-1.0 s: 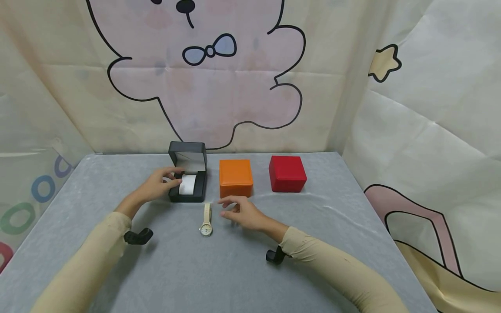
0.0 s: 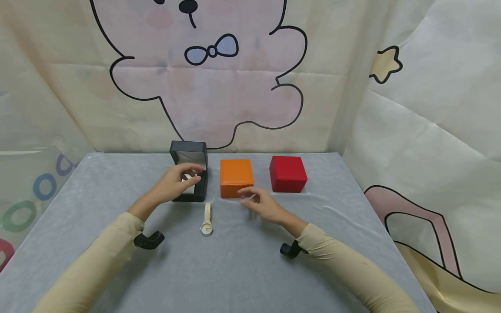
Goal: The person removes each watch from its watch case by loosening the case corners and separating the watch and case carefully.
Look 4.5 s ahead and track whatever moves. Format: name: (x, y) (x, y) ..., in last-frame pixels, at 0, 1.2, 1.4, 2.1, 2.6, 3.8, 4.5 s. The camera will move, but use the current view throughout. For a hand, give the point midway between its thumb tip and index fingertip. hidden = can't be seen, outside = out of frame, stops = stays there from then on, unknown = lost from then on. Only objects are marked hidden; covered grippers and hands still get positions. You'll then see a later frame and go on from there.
left hand: (205, 174) (230, 173) (231, 172) (235, 173) (234, 176) (234, 174) (234, 171)
right hand: (242, 199) (259, 191) (260, 189) (255, 188) (253, 187) stops

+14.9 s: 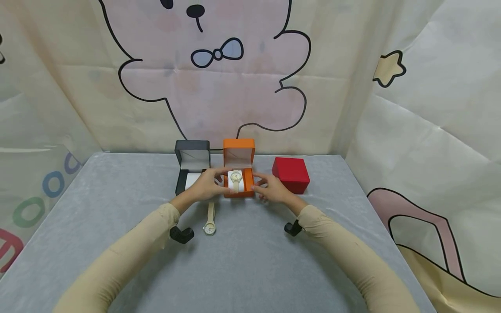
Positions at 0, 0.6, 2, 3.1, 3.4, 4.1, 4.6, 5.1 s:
cream strap watch: (236, 178) (237, 182) (238, 188) (244, 194) stops
white watch cushion: (236, 182) (236, 187) (238, 192) (243, 198) stops
left hand: (236, 180) (237, 185) (238, 190) (243, 197) stops
right hand: (254, 182) (257, 181) (251, 184) (241, 200) stops

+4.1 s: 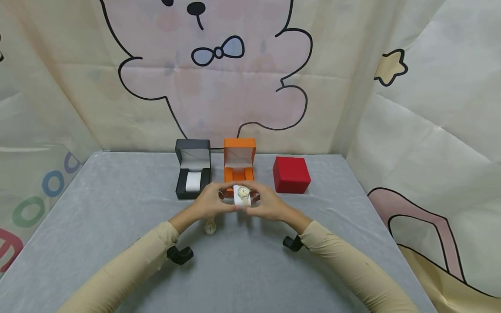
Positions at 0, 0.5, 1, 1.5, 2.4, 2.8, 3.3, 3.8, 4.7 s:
white watch cushion: (242, 197) (241, 199) (241, 196) (242, 198) (240, 200) (240, 201) (238, 197) (236, 193) (235, 186)
left hand: (243, 197) (241, 200) (243, 196) (242, 197) (240, 200) (241, 200) (239, 198) (237, 194) (236, 187)
right hand: (242, 198) (242, 201) (242, 197) (244, 197) (245, 198) (246, 197) (244, 193) (245, 189) (247, 185)

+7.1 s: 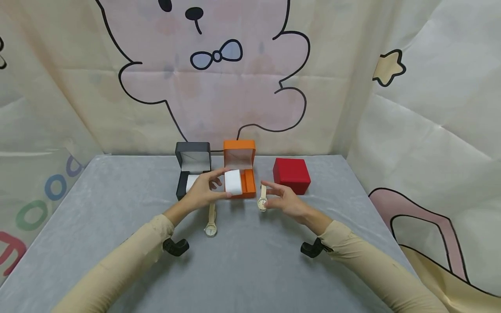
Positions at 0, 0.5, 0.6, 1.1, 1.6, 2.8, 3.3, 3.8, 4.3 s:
cream strap watch: (263, 202) (265, 204) (265, 205) (265, 207) (264, 210) (265, 216) stops
right hand: (265, 193) (268, 196) (268, 197) (269, 198) (267, 201) (267, 208) stops

